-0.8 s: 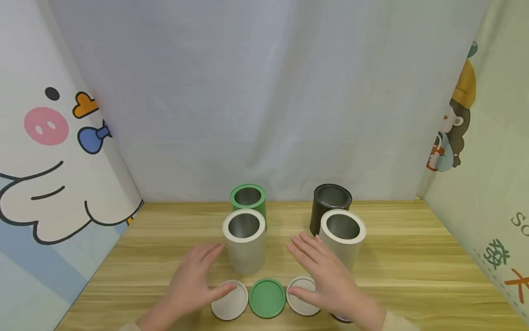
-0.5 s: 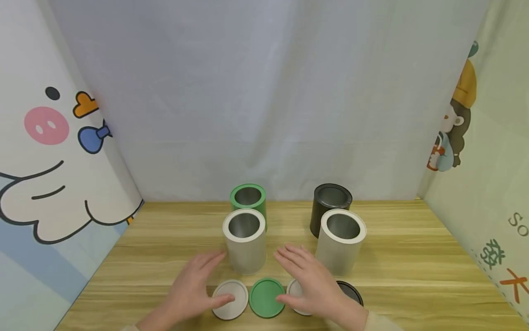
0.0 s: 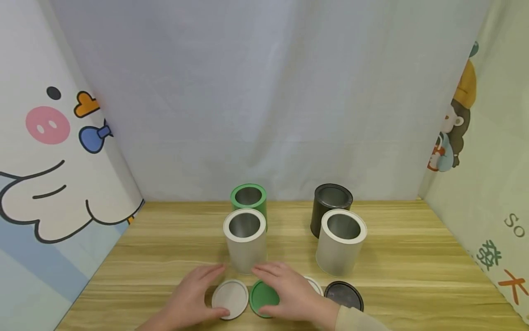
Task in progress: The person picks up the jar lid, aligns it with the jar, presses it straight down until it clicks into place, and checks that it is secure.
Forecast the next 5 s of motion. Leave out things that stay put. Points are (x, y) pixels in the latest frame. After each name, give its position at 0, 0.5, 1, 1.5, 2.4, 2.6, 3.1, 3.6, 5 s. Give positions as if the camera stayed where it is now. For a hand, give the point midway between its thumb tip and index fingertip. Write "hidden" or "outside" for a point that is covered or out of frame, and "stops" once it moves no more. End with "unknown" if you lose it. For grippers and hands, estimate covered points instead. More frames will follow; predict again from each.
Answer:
white round lid: (230, 300) (230, 300) (230, 300) (229, 300) (230, 301) (231, 299) (236, 295) (241, 288) (247, 266)
left hand: (227, 281) (228, 289) (227, 290) (224, 290) (224, 292) (224, 291) (227, 287) (231, 281) (235, 261)
right hand: (252, 281) (242, 289) (237, 290) (236, 292) (238, 291) (239, 289) (244, 284) (248, 279) (257, 259)

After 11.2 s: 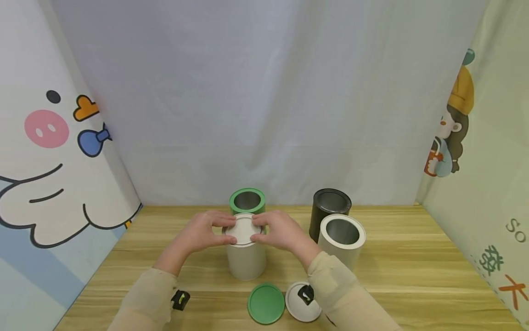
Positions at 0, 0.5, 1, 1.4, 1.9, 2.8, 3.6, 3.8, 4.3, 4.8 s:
left hand: (235, 228) (235, 228) (235, 229) (235, 228) (235, 228) (235, 228) (230, 238) (233, 244) (242, 258) (256, 280)
right hand: (249, 227) (249, 228) (249, 227) (249, 226) (249, 226) (252, 228) (270, 243) (274, 248) (276, 262) (275, 278)

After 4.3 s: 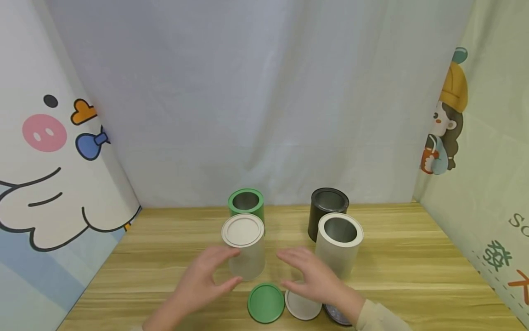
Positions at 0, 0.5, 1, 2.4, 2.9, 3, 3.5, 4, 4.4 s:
green round lid: (266, 303) (266, 303) (266, 303) (266, 303) (267, 297) (268, 295) (269, 282) (267, 269) (263, 254)
left hand: (241, 258) (256, 280) (260, 286) (260, 295) (260, 288) (261, 286) (260, 276) (256, 265) (251, 252)
right hand: (275, 261) (274, 277) (274, 286) (267, 293) (270, 287) (271, 285) (273, 274) (271, 261) (268, 248)

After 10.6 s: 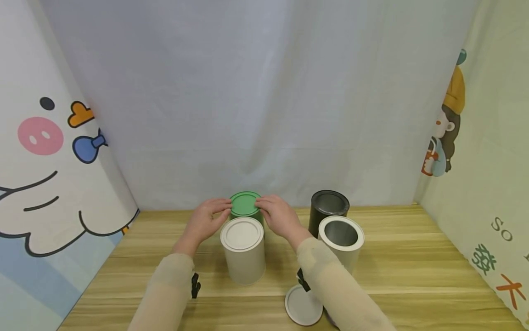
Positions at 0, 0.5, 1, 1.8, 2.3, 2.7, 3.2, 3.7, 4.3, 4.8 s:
right hand: (254, 204) (253, 204) (250, 200) (249, 200) (249, 200) (249, 201) (249, 200) (250, 201) (256, 205) (260, 214)

